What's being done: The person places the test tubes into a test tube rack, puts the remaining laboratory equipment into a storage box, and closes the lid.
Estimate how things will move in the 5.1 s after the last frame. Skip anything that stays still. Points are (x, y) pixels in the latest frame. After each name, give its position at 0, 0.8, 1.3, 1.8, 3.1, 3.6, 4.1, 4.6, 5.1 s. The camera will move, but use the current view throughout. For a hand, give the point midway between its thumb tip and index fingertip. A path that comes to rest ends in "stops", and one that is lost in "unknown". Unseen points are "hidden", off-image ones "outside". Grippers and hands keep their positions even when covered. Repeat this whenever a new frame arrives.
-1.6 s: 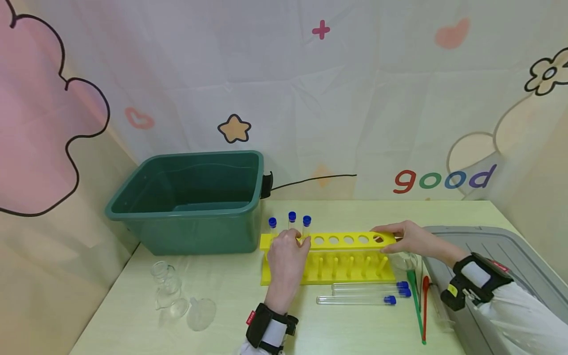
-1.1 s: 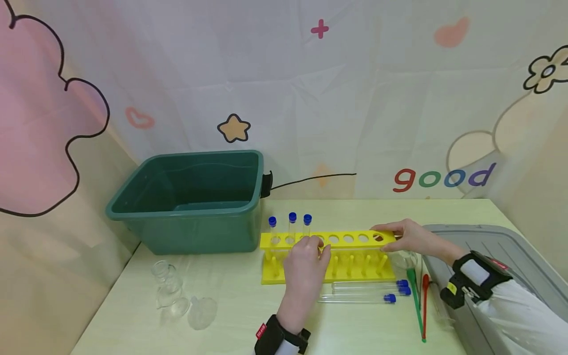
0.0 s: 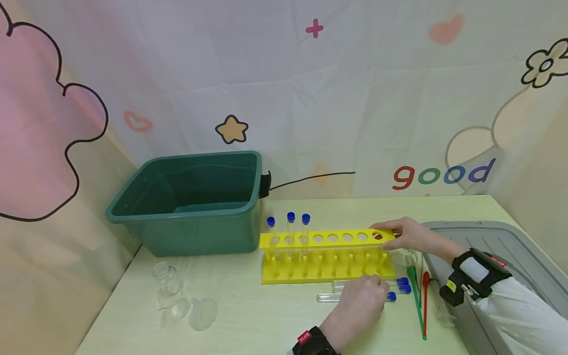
clear test tube with blue cap: (357, 297) (357, 297) (356, 298) (354, 303) (354, 277) (352, 265) (335, 239) (319, 228) (317, 226)
left hand: (380, 288) (381, 291) (385, 288) (380, 293) (372, 260) (363, 246) (344, 223) (327, 216) (322, 216)

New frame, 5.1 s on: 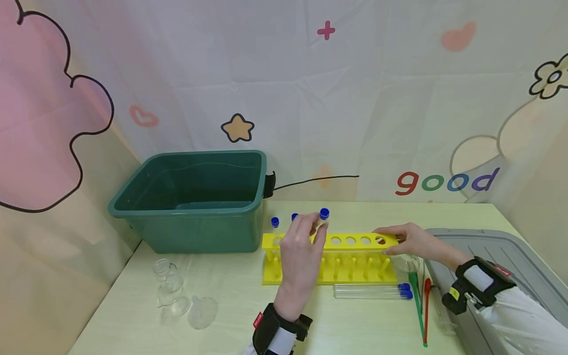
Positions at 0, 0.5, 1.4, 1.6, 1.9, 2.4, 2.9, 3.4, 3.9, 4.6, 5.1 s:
clear test tube with blue cap: (321, 229) (321, 230) (321, 241) stops
left hand: (327, 219) (327, 220) (324, 224) (324, 225) (325, 224) (324, 226) (325, 231) (375, 265) (396, 287) (389, 288) (386, 288)

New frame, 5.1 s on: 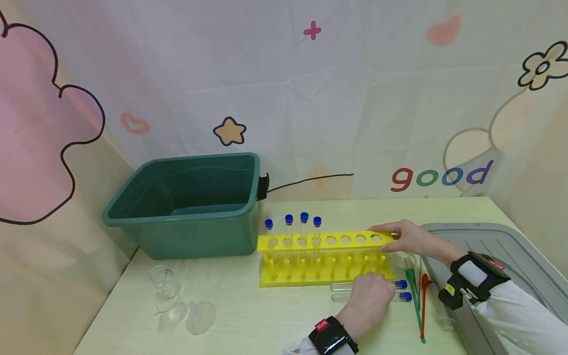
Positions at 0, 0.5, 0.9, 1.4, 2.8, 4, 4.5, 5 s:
clear test tube with blue cap: (372, 297) (369, 306) (367, 305) (351, 289) (332, 226) (331, 235) (331, 239) (331, 241)
left hand: (383, 286) (382, 296) (376, 295) (361, 284) (336, 217) (334, 224) (333, 229) (333, 231)

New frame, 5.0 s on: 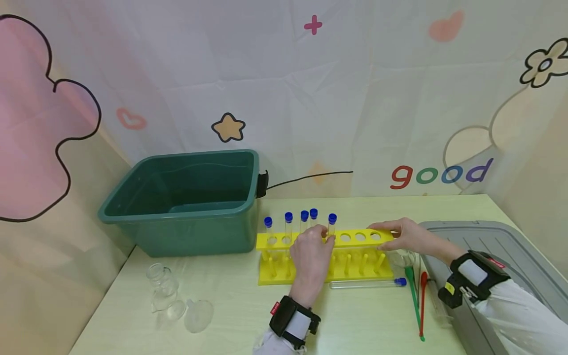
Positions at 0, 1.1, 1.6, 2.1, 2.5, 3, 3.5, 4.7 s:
clear test tube with blue cap: (368, 284) (368, 284) (368, 284) (364, 292) (365, 292) (364, 281) (367, 259) (346, 224)
left hand: (332, 229) (382, 282) (382, 281) (380, 284) (380, 285) (376, 271) (376, 244) (351, 214)

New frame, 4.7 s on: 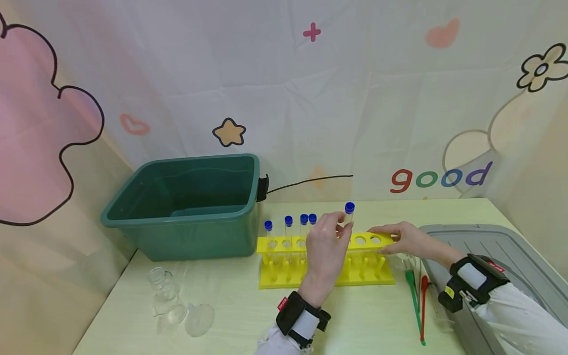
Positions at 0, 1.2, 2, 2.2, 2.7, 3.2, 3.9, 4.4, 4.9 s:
clear test tube with blue cap: (314, 239) (314, 239) (314, 239) (314, 239) (314, 239) (314, 239) (311, 236) (312, 230) (320, 226)
clear test tube with blue cap: (330, 242) (330, 242) (330, 242) (330, 242) (330, 242) (330, 242) (326, 235) (325, 226) (333, 223)
clear test tube with blue cap: (346, 227) (346, 242) (347, 243) (347, 243) (347, 243) (347, 243) (343, 235) (342, 225) (347, 219)
yellow test tube rack: (326, 259) (326, 259) (326, 259) (326, 259) (326, 259) (326, 259) (321, 253) (320, 246) (326, 242)
left hand: (350, 217) (348, 229) (339, 239) (323, 244) (275, 246) (273, 243) (271, 236) (274, 237) (281, 236)
right hand: (371, 237) (371, 237) (371, 237) (371, 237) (371, 237) (371, 238) (366, 231) (364, 219) (365, 213)

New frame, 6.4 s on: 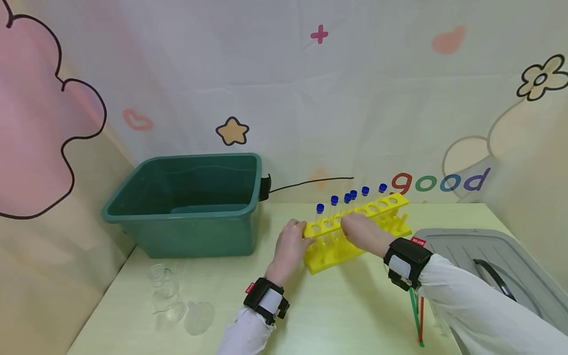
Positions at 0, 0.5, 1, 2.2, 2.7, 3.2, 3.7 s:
clear test tube with blue cap: (353, 213) (359, 208) (372, 201) (409, 191) (419, 188) (428, 186) (438, 184)
clear test tube with blue cap: (364, 210) (370, 205) (383, 201) (419, 191) (429, 189) (439, 187) (450, 185)
clear test tube with blue cap: (376, 207) (381, 203) (395, 199) (432, 191) (443, 189) (453, 187) (464, 186)
yellow test tube rack: (358, 230) (362, 225) (375, 219) (411, 209) (421, 207) (431, 205) (441, 203)
green plastic storage box: (188, 205) (188, 205) (188, 205) (205, 210) (224, 214) (243, 219) (261, 226)
left hand: (313, 228) (295, 210) (251, 214) (275, 218) (294, 225) (314, 235) (333, 246)
right hand: (342, 231) (346, 222) (360, 215) (393, 207) unknown

